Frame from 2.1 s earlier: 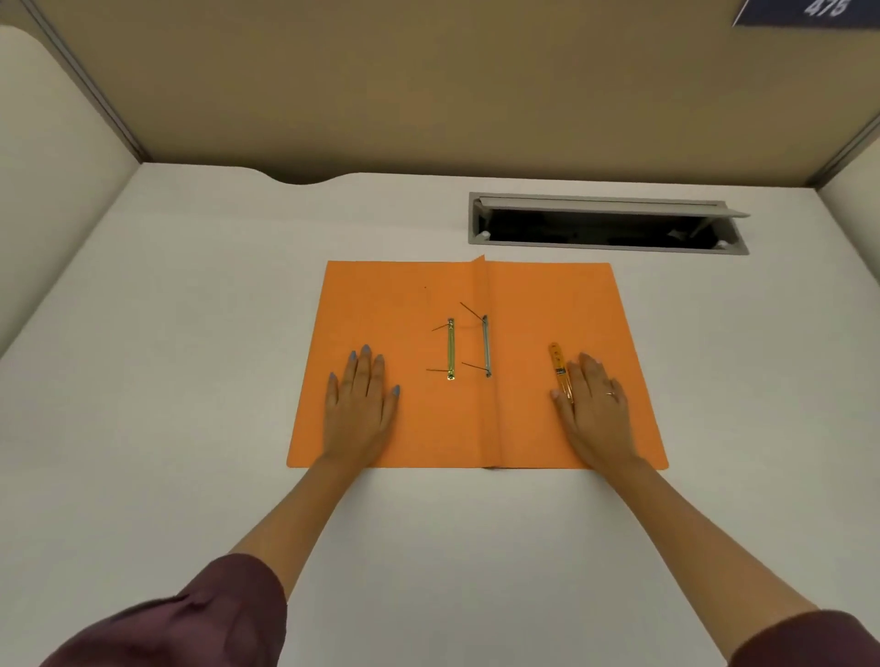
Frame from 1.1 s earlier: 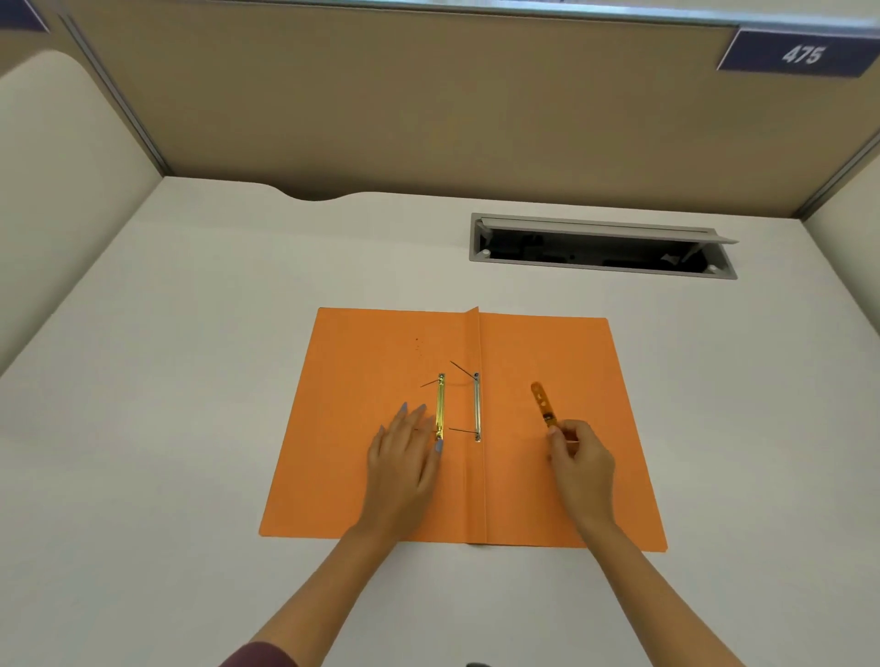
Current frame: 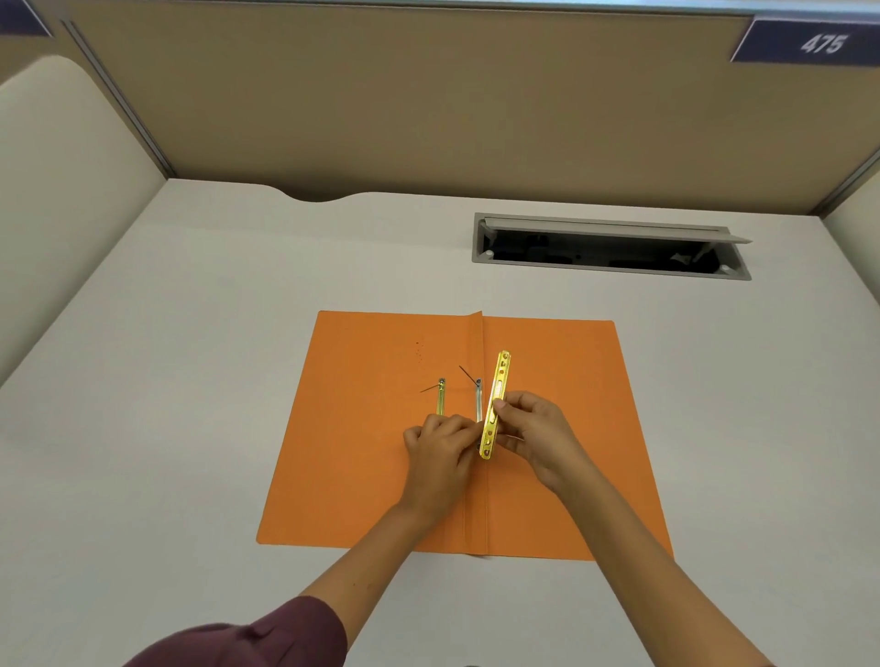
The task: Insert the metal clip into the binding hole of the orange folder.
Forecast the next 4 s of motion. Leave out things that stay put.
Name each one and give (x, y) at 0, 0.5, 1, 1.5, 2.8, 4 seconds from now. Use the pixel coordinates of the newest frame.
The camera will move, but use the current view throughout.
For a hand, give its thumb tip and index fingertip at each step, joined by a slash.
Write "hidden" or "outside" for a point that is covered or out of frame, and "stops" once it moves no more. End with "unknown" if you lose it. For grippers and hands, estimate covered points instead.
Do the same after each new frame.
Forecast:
left hand: (477, 439)/(491, 432) (467, 443)/(486, 437) (473, 441)/(486, 436) (450, 412)/(457, 397) (474, 389)/(488, 380) (475, 386)/(491, 376)

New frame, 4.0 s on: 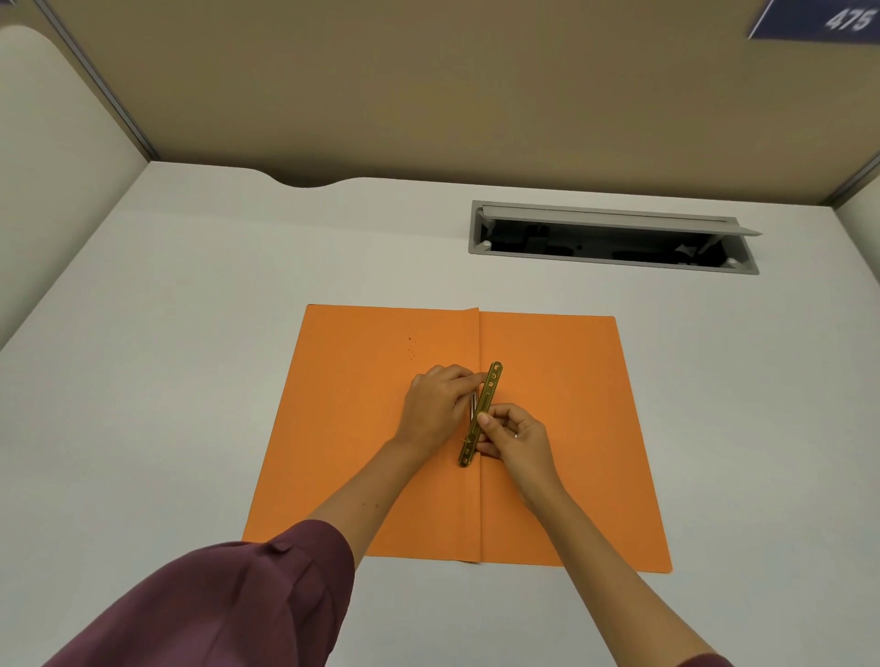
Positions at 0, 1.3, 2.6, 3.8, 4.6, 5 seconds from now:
left hand: (470, 387)/(486, 376) (480, 386)/(487, 381) (473, 423)/(484, 408) (477, 431)/(483, 409) stops
right hand: (481, 416)/(479, 416) (481, 417)/(479, 414) (488, 415)/(486, 424) (482, 463)/(477, 464) (494, 464)/(485, 465) (486, 465)/(481, 468)

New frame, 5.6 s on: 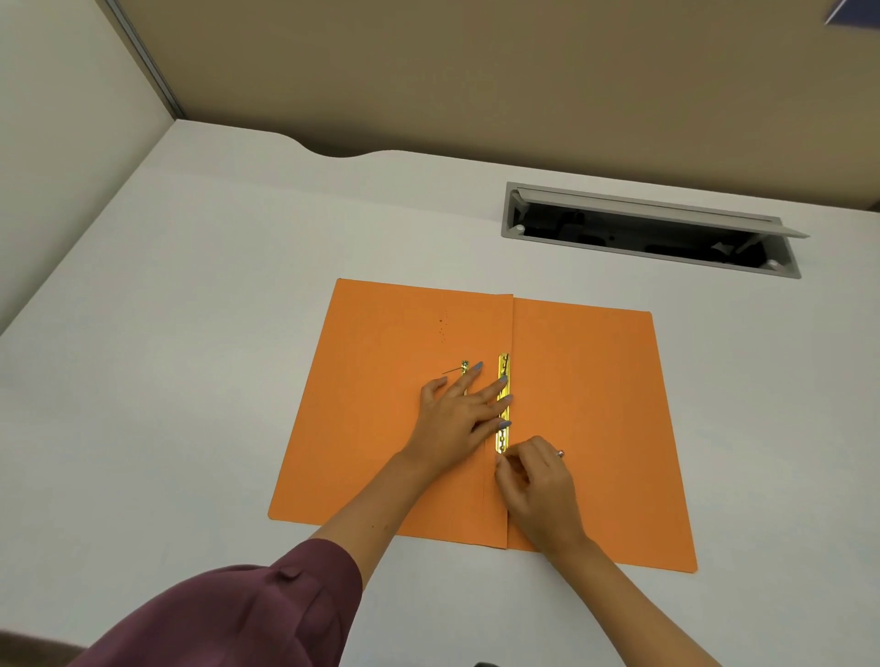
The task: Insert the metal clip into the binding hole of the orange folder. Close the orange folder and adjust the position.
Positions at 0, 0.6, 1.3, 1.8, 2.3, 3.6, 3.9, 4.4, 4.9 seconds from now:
orange folder: (492, 414) (492, 414) (492, 414) (492, 414) (498, 422) (486, 421) (488, 424) (449, 389) (412, 257)
left hand: (506, 418)/(512, 398) (504, 416)/(506, 395) (505, 418)/(507, 398) (468, 412)/(483, 391) (329, 411)/(295, 393) (428, 429)/(412, 414) (399, 430)/(391, 422) (375, 390)/(370, 392) (345, 250)/(343, 250)
right hand: (506, 457)/(509, 468) (515, 361)/(509, 360) (512, 348)/(507, 348) (517, 377)/(522, 359) (483, 465)/(506, 420) (592, 413)/(552, 437) (566, 461)/(564, 476) (550, 443)/(529, 406) (488, 301)/(488, 273)

